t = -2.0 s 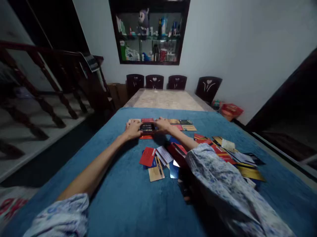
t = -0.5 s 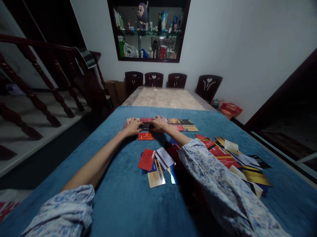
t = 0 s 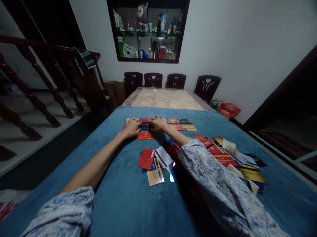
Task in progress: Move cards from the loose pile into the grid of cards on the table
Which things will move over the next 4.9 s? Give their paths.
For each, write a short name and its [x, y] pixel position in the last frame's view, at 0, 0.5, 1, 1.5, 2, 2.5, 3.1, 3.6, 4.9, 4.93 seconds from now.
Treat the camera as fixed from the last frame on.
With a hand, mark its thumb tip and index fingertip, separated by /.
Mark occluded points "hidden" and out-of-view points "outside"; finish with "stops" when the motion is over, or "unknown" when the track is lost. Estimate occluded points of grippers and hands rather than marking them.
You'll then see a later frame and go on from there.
red card with gold emblem: [146, 159] [146, 159] [146, 159] [146, 159] [146, 159] [143, 157] [140, 156] [142, 153] [141, 147] [141, 147]
left hand: [140, 129]/[143, 126] [140, 132]/[143, 131] [142, 139]/[146, 138] [143, 149]/[146, 151] [141, 152]/[143, 155] [145, 163]/[142, 156] [140, 161]/[139, 158] [138, 155]/[139, 159] [133, 151]/[140, 143] [133, 152]/[140, 143]
right hand: [151, 130]/[150, 126] [154, 130]/[153, 129] [156, 136]/[154, 135] [154, 152]/[146, 148] [153, 157]/[144, 153] [149, 157]/[145, 151] [151, 158]/[147, 154] [149, 149]/[148, 151] [151, 150]/[146, 142] [151, 150]/[146, 142]

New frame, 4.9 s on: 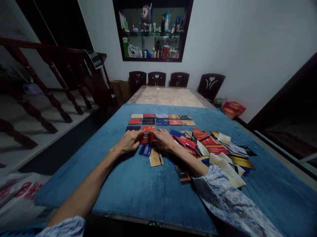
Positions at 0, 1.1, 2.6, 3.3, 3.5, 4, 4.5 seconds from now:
red card with gold emblem: [145, 138] [147, 135] [170, 126] [175, 120] stops
left hand: [138, 141]/[144, 134] [142, 142]/[146, 131] [165, 131]/[166, 125] [172, 125]/[172, 121] stops
right hand: [154, 140]/[149, 134] [155, 138]/[151, 129] [177, 132]/[174, 124] [180, 125]/[178, 119] stops

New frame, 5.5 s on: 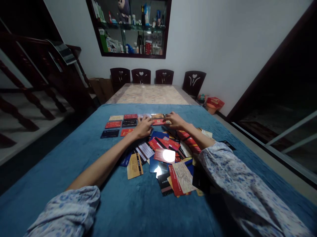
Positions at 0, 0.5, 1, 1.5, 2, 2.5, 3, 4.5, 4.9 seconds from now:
red card with lines of text: [165, 155] [165, 155] [165, 155] [165, 155] [164, 155] [163, 154] [164, 146] [165, 141] [165, 141]
left hand: [151, 128]/[155, 125] [155, 140]/[159, 137] [157, 154]/[161, 150] [160, 158]/[162, 151] [161, 158]/[159, 154] [160, 155]/[160, 155] [156, 148]/[160, 147] [155, 145]/[159, 143] [151, 142]/[157, 141]
right hand: [166, 125]/[162, 122] [166, 133]/[163, 131] [168, 145]/[166, 143] [165, 153]/[164, 151] [166, 154]/[164, 152] [166, 158]/[164, 153] [168, 147]/[166, 148] [172, 142]/[169, 140] [170, 139]/[168, 138]

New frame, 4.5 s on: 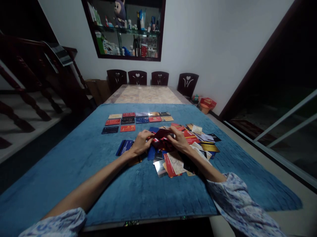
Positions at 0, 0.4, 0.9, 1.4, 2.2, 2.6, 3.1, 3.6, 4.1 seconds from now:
red card with lines of text: [160, 134] [160, 134] [159, 138] [159, 138] [157, 137] [156, 138] [155, 138] [152, 137] [140, 134]
left hand: [151, 139]/[155, 137] [148, 136]/[153, 135] [152, 139]/[157, 132] [152, 140]/[156, 135] [150, 142]/[154, 133] [152, 143]/[155, 134] [150, 143]/[154, 133] [145, 142]/[149, 132] [133, 140]/[138, 130]
right hand: [166, 134]/[164, 134] [165, 132]/[163, 131] [159, 136]/[158, 135] [162, 136]/[159, 133] [164, 142]/[159, 132] [164, 142]/[160, 132] [161, 143]/[159, 132] [159, 143]/[155, 132] [147, 140]/[145, 129]

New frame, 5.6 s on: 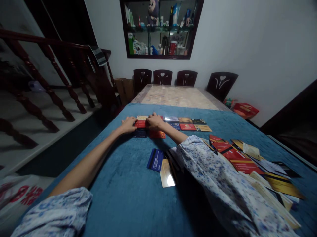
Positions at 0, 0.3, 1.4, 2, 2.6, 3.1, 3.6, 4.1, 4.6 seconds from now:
right hand: [147, 127]/[147, 123] [146, 128]/[148, 125] [147, 127]/[146, 124] [146, 128]/[145, 125] [148, 126]/[145, 122] [157, 130]/[153, 130] [162, 145]/[153, 146] [166, 158]/[150, 154] [163, 156]/[150, 151]

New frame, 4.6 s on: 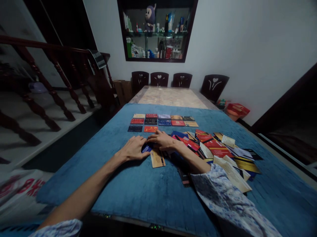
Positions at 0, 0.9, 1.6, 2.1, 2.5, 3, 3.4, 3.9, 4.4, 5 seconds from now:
dark blue card: [147, 149] [147, 140] [147, 138] [147, 134] [148, 135] [148, 137] [147, 137] [146, 137] [146, 137] [152, 133]
left hand: [149, 153]/[147, 146] [139, 142]/[139, 146] [143, 139]/[144, 142] [144, 137]/[145, 139] [143, 136]/[143, 132] [139, 137]/[143, 133] [140, 141]/[144, 134] [141, 142]/[144, 133] [142, 142]/[145, 133] [148, 138]/[150, 130]
right hand: [155, 147]/[145, 143] [152, 138]/[149, 137] [148, 133]/[146, 132] [152, 137]/[151, 135] [153, 135]/[150, 134] [152, 135]/[149, 134] [153, 140]/[148, 133] [153, 141]/[148, 131] [154, 142]/[150, 131] [160, 139]/[156, 128]

